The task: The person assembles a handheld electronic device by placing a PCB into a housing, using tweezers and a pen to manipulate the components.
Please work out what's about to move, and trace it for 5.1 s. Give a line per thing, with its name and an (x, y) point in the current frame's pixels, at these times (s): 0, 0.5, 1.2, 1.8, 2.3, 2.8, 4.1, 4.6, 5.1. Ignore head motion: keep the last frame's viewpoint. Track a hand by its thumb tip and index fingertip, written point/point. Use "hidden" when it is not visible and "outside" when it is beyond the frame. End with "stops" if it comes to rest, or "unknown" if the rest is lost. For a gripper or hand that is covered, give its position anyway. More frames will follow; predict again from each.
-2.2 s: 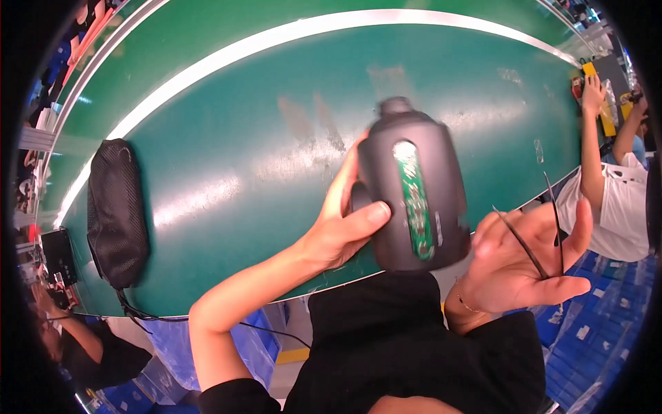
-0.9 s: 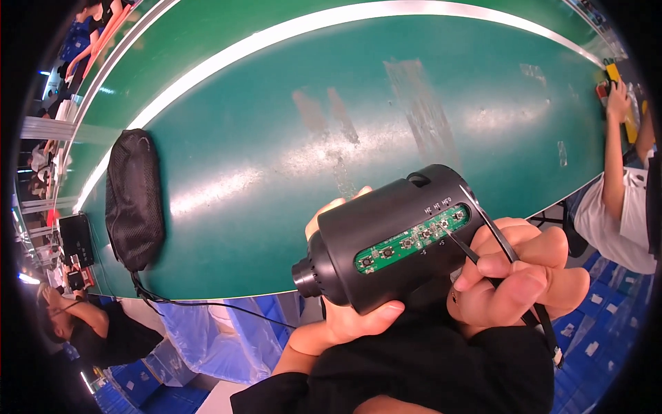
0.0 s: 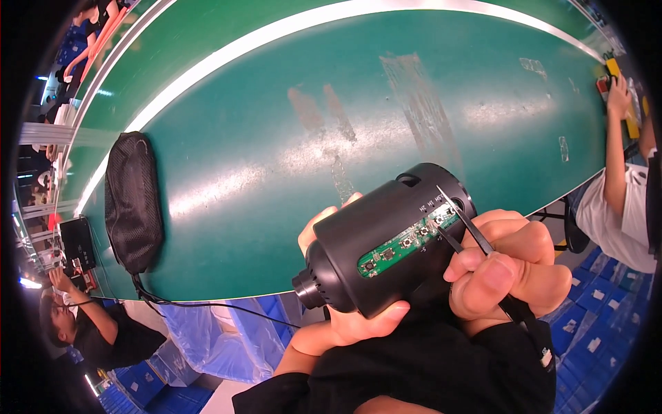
black cylindrical device with green PCB: (385, 240) (390, 239) (392, 239) (393, 242) (392, 242) (387, 250) outside (216, 5) (196, 28)
black metal tweezers: (492, 267) (514, 264) (511, 259) (518, 268) (517, 266) (497, 268) (551, 175) (551, 179) (545, 159)
left hand: (396, 306)/(343, 215) (397, 308)/(345, 209) (402, 306)/(339, 213) (397, 317)/(341, 208) (402, 316)/(340, 209) (403, 322)/(321, 217) outside (195, 1)/(197, 24) (169, 27)/(157, 53)
right hand: (449, 264)/(495, 261) (494, 273)/(532, 260) (476, 265)/(521, 256) (506, 275)/(540, 271) (489, 274)/(531, 267) (482, 274)/(511, 266) (577, 175)/(555, 163) (576, 179)/(554, 167) (553, 149)/(553, 165)

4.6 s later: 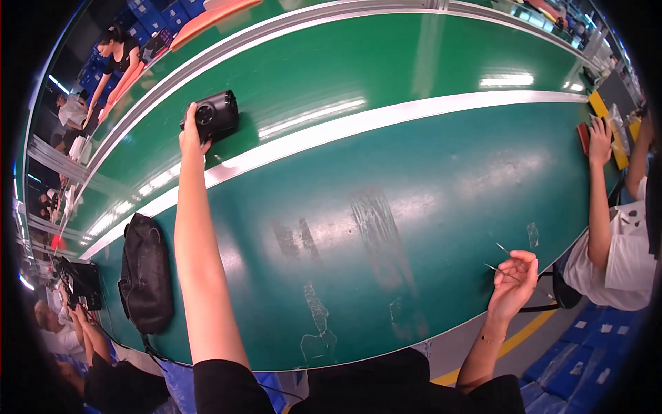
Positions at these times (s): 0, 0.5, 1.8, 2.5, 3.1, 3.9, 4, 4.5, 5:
black cylindrical device with green PCB: (212, 116) (198, 128) (201, 182) stops
black cylindrical device with green PCB: hidden hidden hidden (510, 132) (513, 130) (458, 133) (409, 167) (312, 263) (293, 261)
black metal tweezers: (511, 268) (505, 251) (530, 225) (533, 228) (529, 227) (536, 232) (533, 229) (402, 236) (415, 210)
left hand: (195, 103)/(199, 122) (174, 121)/(166, 139) (415, 387)/(429, 378) (419, 379)/(431, 370) (515, 163)/(489, 104) (439, 111)/(454, 109) (364, 155)/(404, 155) (255, 259)/(328, 232) (233, 243)/(311, 229)
right hand: (539, 261)/(515, 256) (513, 239)/(513, 254) (512, 205)/(515, 223) (515, 205)/(517, 224) (511, 206)/(515, 223) (530, 207)/(525, 226) (526, 204)/(521, 221) (403, 195)/(366, 183) (416, 172)/(391, 195)

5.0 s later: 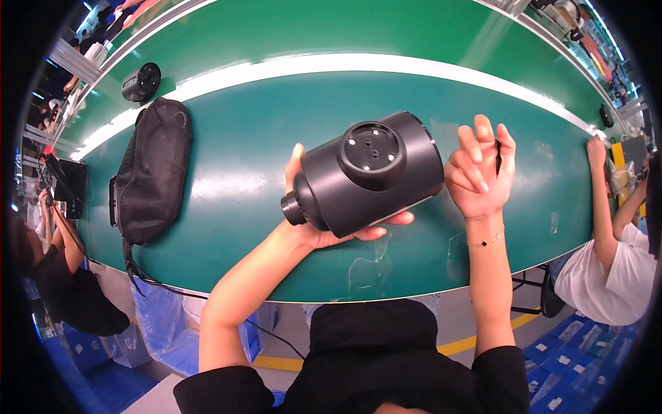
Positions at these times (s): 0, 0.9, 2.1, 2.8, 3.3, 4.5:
black cylindrical device with green PCB: (364, 174) (386, 155) (405, 197) stops
black metal tweezers: (499, 157) (471, 172) (495, 194) (481, 190) (490, 197) (489, 197)
left hand: (289, 139)/(390, 146) (399, 216)/(310, 106) (387, 203)/(409, 162) unknown
right hand: (502, 125)/(487, 134) (470, 138)/(446, 131) (493, 180)/(499, 170) (476, 161)/(496, 182) (468, 193)/(501, 191) (487, 162)/(501, 183)

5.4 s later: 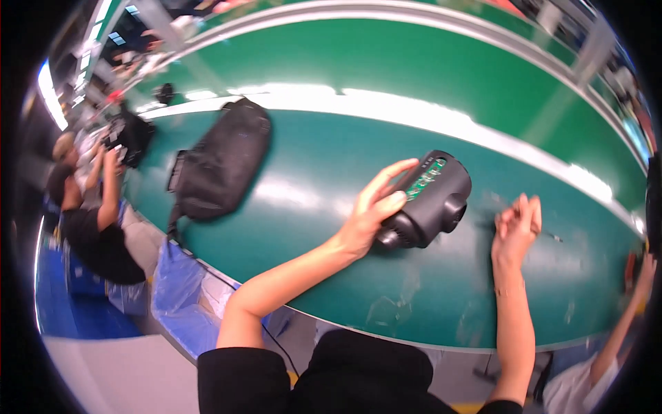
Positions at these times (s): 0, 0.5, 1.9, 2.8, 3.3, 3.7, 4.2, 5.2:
black cylindrical device with green PCB: (425, 201) (403, 57) (243, 51) stops
black metal tweezers: (530, 228) (514, 209) (516, 220) stops
left hand: (404, 195)/(414, 163) (420, 60)/(392, 44) (443, 364)/(448, 355) (442, 363)/(450, 355) (438, 365)/(449, 357) (438, 367)/(450, 360) stops
right hand: (530, 194)/(527, 217) (510, 186)/(510, 208) (510, 196)/(512, 215) (508, 198)/(511, 216) (506, 200)/(509, 218) stops

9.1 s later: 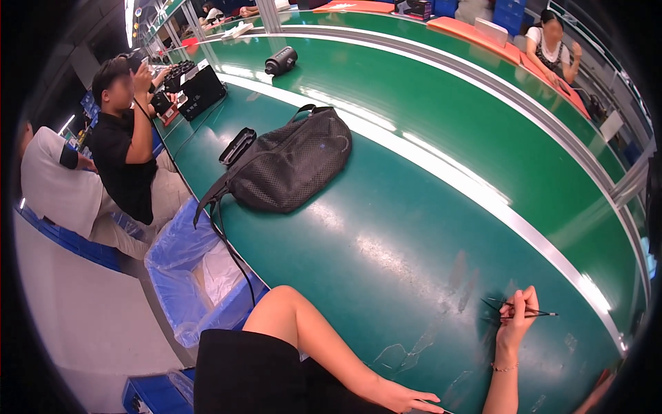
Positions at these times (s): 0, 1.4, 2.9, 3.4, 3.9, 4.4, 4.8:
black cylindrical device with green PCB: hidden (574, 353) (448, 392) outside stops
black metal tweezers: hidden (526, 318) outside outside outside outside outside
left hand: (409, 410)/(433, 413) (376, 408)/(390, 411) (443, 399)/(479, 349) outside/(477, 392) (438, 413)/(472, 391) stops

